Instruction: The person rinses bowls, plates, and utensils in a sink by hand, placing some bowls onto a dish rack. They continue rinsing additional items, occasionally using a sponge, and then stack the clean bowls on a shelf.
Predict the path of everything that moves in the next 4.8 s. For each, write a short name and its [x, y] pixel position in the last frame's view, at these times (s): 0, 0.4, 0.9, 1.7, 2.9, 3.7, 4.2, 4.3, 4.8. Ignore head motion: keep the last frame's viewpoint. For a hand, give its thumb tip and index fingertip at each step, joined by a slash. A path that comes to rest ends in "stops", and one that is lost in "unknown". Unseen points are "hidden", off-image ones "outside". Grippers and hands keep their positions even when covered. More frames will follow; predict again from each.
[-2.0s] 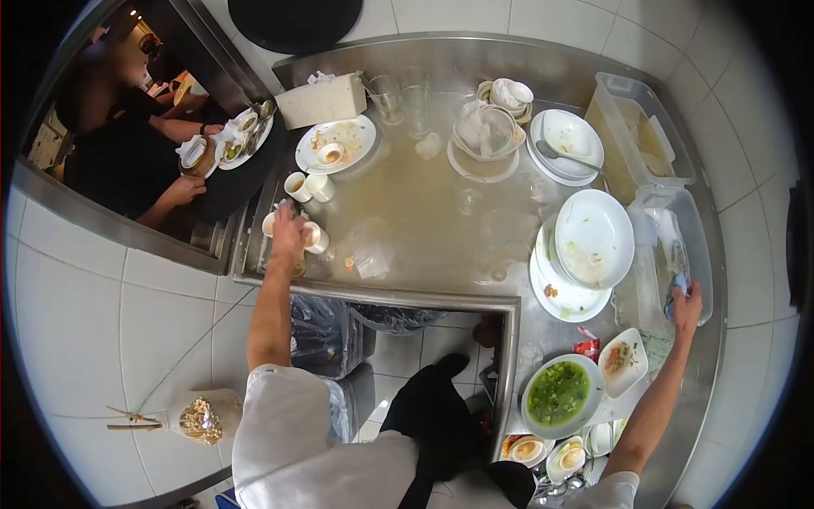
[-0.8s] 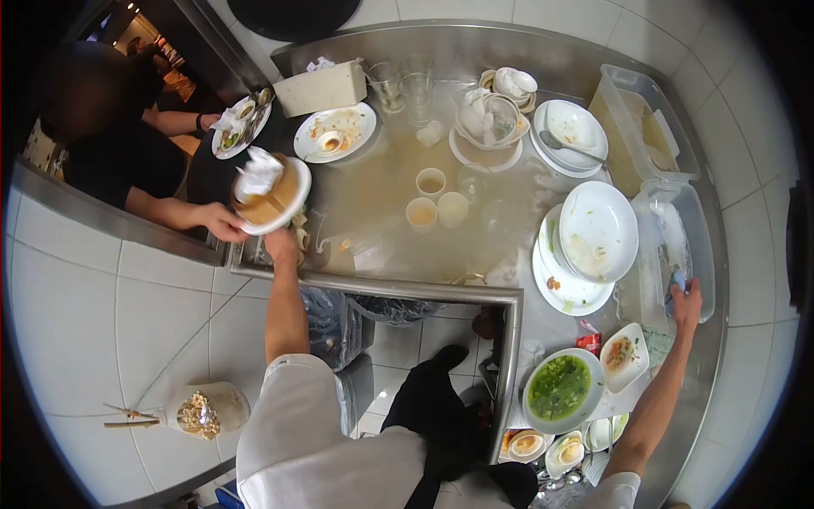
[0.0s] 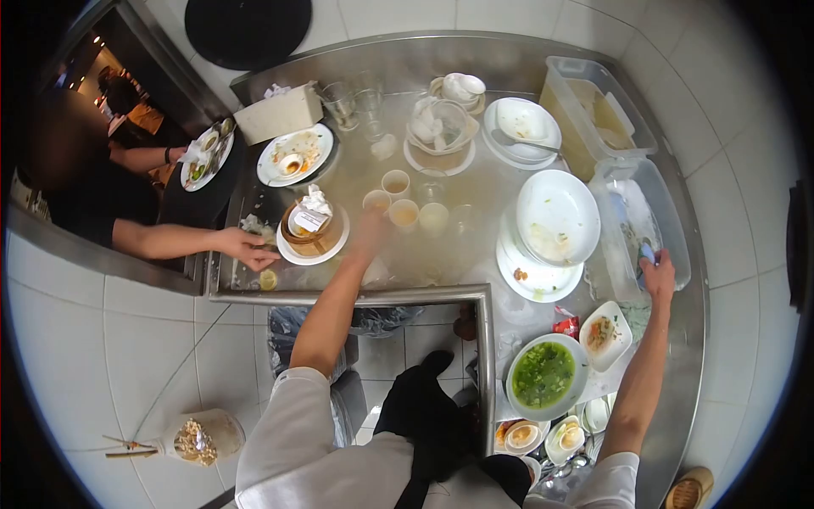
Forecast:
blue and green scrub sponge: [646, 256] [646, 252] [650, 395] outside outside outside hidden hidden hidden
small white bowl: hidden hidden hidden hidden [554, 505] [574, 503] [574, 503] [574, 503] [585, 502]
small white bowl: hidden hidden hidden hidden hidden outside [548, 501] [548, 492] [578, 484]
left hand: [384, 219]/[386, 212] [397, 210]/[409, 190] [556, 397]/[567, 388] [536, 502]/[537, 497] [560, 502]/[562, 497] outside [546, 486]/[548, 482] [550, 491]/[551, 491] [566, 488]/[564, 483]
right hand: [647, 261]/[658, 258] [643, 264]/[655, 255] [656, 388]/[659, 373] outside outside outside outside outside [569, 506]/[566, 504]

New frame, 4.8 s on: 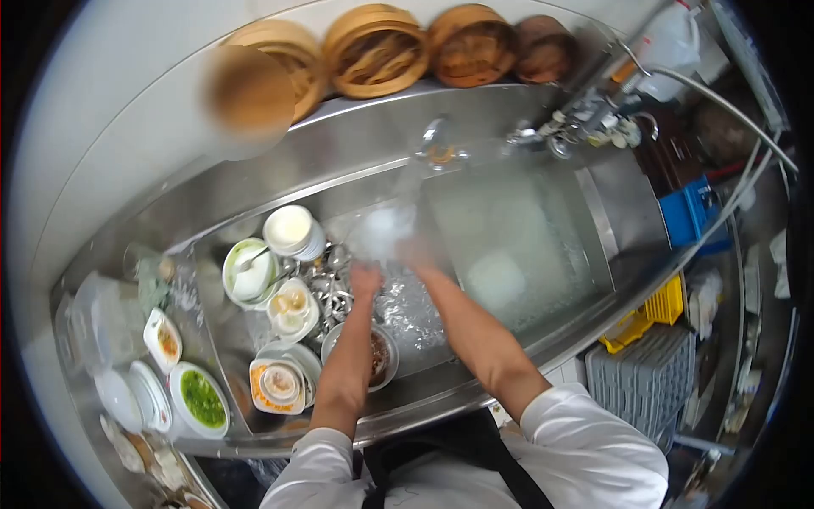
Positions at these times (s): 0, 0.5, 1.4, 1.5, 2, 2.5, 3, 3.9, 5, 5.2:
blue and green scrub sponge: hidden [454, 277] [415, 204] [410, 195] [80, 341] [182, 356] [371, 301] [310, 261] [391, 211] [407, 201]
small white bowl: [392, 224] [478, 228] hidden hidden hidden hidden hidden hidden hidden hidden
small white bowl: [371, 242] [390, 240] hidden hidden hidden hidden hidden hidden hidden hidden
small white bowl: [289, 229] [289, 229] [288, 228] [293, 229] [312, 251] [332, 273] [352, 295] [551, 282] stops
small white bowl: hidden hidden hidden hidden [293, 232] [293, 232] [293, 232] [300, 239] [531, 198] [531, 198]
left hand: [375, 263]/[370, 265] [375, 243]/[370, 238] [281, 243]/[265, 247] [278, 243]/[267, 242] [277, 307]/[267, 291] [255, 352]/[252, 345] [345, 305]/[353, 295] [286, 248]/[279, 236] [317, 215]/[300, 211] [281, 243]/[273, 242]
right hand: [398, 251]/[404, 249] [467, 242]/[447, 253] [411, 232]/[417, 222] [405, 202]/[419, 188] [87, 346]/[73, 333] [190, 362]/[181, 345] [358, 310]/[367, 296] [314, 270]/[318, 258] [486, 219]/[479, 225] [409, 208]/[403, 203]

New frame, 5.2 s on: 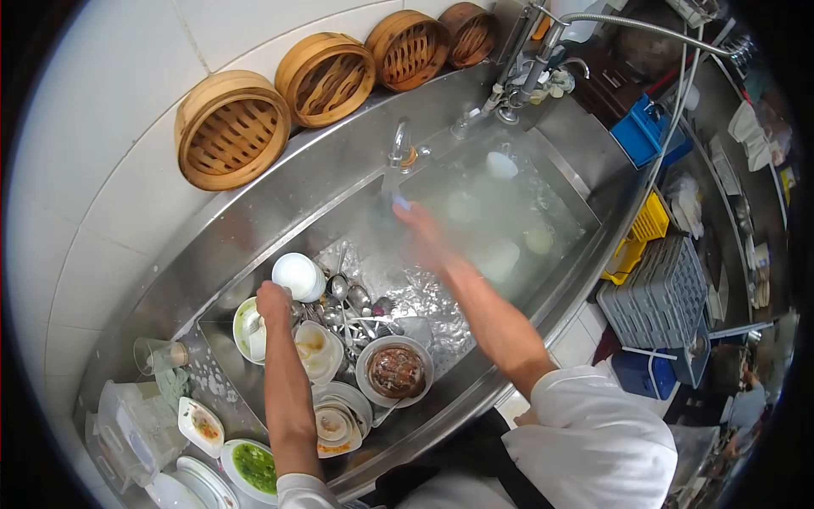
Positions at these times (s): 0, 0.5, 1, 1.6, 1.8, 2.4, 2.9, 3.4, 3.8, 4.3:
blue and green scrub sponge: [394, 206] [401, 248] [408, 291] [404, 195] [344, 264] [319, 300] [328, 297] [337, 295] [345, 293] hidden
small white bowl: [294, 274] [293, 294] [387, 283] [496, 223] [496, 223] hidden hidden hidden hidden hidden
small white bowl: hidden hidden [297, 277] [297, 277] [297, 278] [294, 279] [370, 284] [526, 240] [526, 240] hidden
small white bowl: hidden hidden hidden hidden hidden hidden [306, 280] [306, 280] [299, 280] [349, 291]
left hand: [283, 290]/[275, 292] [286, 302]/[279, 293] [374, 274]/[374, 270] [276, 284]/[271, 288] [274, 270]/[272, 272] [291, 278]/[286, 274] [358, 275]/[356, 272] [314, 234]/[299, 239] [285, 273]/[275, 269] [341, 294]/[342, 284]
right hand: [399, 211]/[391, 209] [295, 308]/[300, 303] [392, 289]/[406, 271] [416, 193]/[403, 191] [346, 273]/[349, 260] [317, 298]/[321, 294] [386, 290]/[396, 268] [432, 224]/[429, 227] [348, 285]/[348, 279] [342, 302]/[352, 273]

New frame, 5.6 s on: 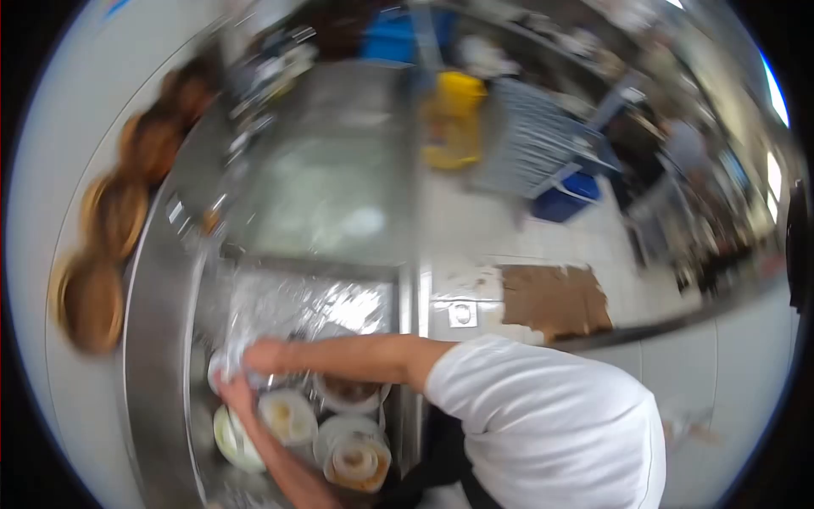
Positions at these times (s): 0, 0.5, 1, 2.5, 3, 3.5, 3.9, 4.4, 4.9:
blue and green scrub sponge: hidden [290, 325] hidden hidden [402, 198] [367, 191] [279, 251] hidden outside
small white bowl: [235, 368] [281, 351] [270, 314] [327, 198] hidden hidden hidden hidden hidden
small white bowl: hidden hidden [227, 372] [227, 372] [227, 372] [227, 372] [227, 372] [253, 408] [287, 448]
left hand: [241, 373]/[231, 366] [307, 339]/[298, 328] [272, 339]/[271, 332] [323, 219]/[304, 214] [340, 225]/[329, 219] [295, 223]/[290, 223] [228, 393]/[229, 397] [234, 403]/[233, 398] [291, 452]/[281, 452]
right hand: [254, 368]/[251, 363] [285, 330]/[279, 319] [271, 329]/[266, 321] [379, 164]/[388, 162] [378, 194]/[386, 189] [346, 182]/[353, 185] [285, 246]/[272, 243] unknown

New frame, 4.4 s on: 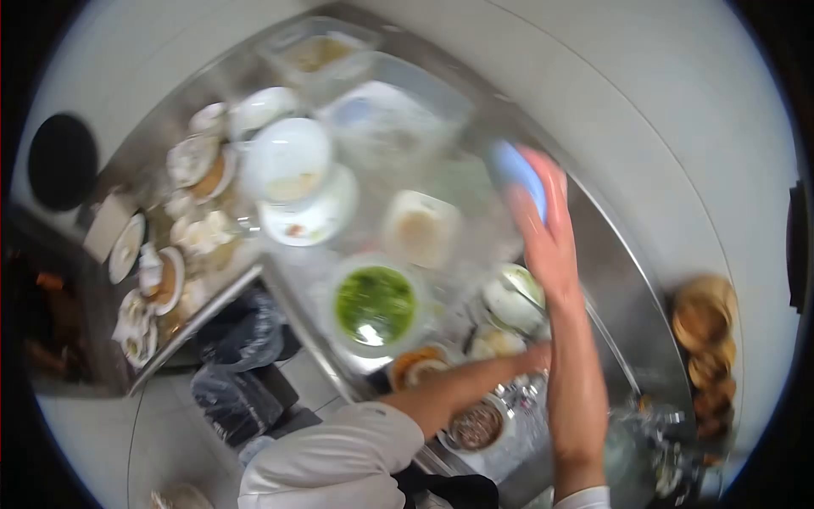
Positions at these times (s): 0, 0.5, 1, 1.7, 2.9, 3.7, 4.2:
blue and green scrub sponge: [515, 176] [481, 232] [594, 405] hidden hidden [603, 465] [596, 429]
small white bowl: [534, 345] [498, 355] [557, 402] [616, 426] [630, 491] stops
small white bowl: hidden hidden [589, 351] [555, 337] [577, 389] [607, 467] [627, 461]
small white bowl: hidden hidden hidden hidden [585, 356] [585, 356] [565, 339]
left hand: [563, 354]/[563, 353] [492, 354]/[496, 341] [549, 397]/[552, 397] [554, 322]/[554, 315] [572, 387]/[569, 388] [591, 357]/[604, 349] [565, 339]/[563, 335]
right hand: [516, 193]/[523, 158] [466, 236]/[481, 221] [596, 403]/[593, 393] [600, 437]/[600, 437] [590, 412]/[587, 408] [616, 470]/[608, 465] [599, 425]/[600, 417]

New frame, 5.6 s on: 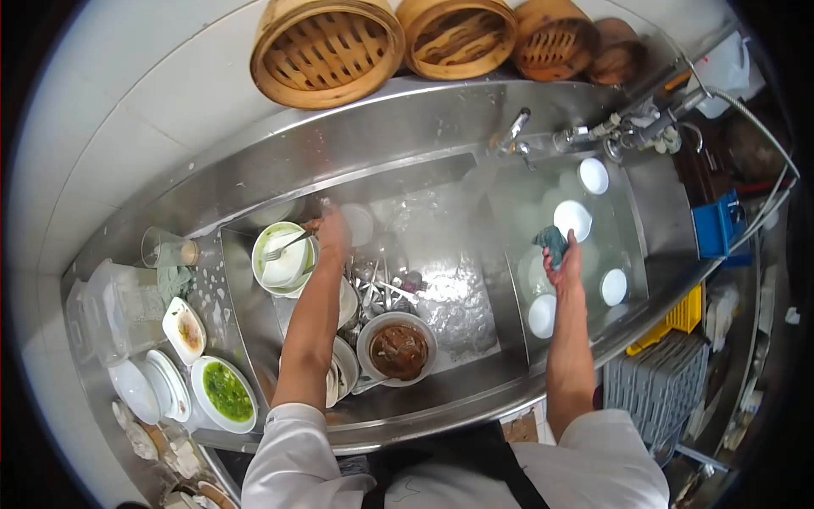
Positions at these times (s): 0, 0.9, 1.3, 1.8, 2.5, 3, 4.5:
blue and green scrub sponge: [552, 243] [469, 230] [441, 229] [128, 358] [304, 323] [444, 270] [484, 244]
small white bowl: [354, 225] [358, 242] [365, 226] [215, 329] [306, 325] [422, 282] [590, 253]
small white bowl: hidden hidden hidden hidden [350, 224] [350, 224] [462, 233]
left hand: [339, 222]/[334, 208] [352, 236]/[344, 229] [340, 240]/[339, 225] [219, 337]/[223, 346] [296, 329]/[295, 314] [412, 280]/[418, 278] [452, 230]/[451, 224]
right hand: [570, 229]/[553, 232] [454, 262]/[466, 238] [435, 252]/[431, 245] [131, 363]/[125, 350] [309, 330]/[312, 317] [436, 282]/[435, 263] [474, 247]/[480, 240]

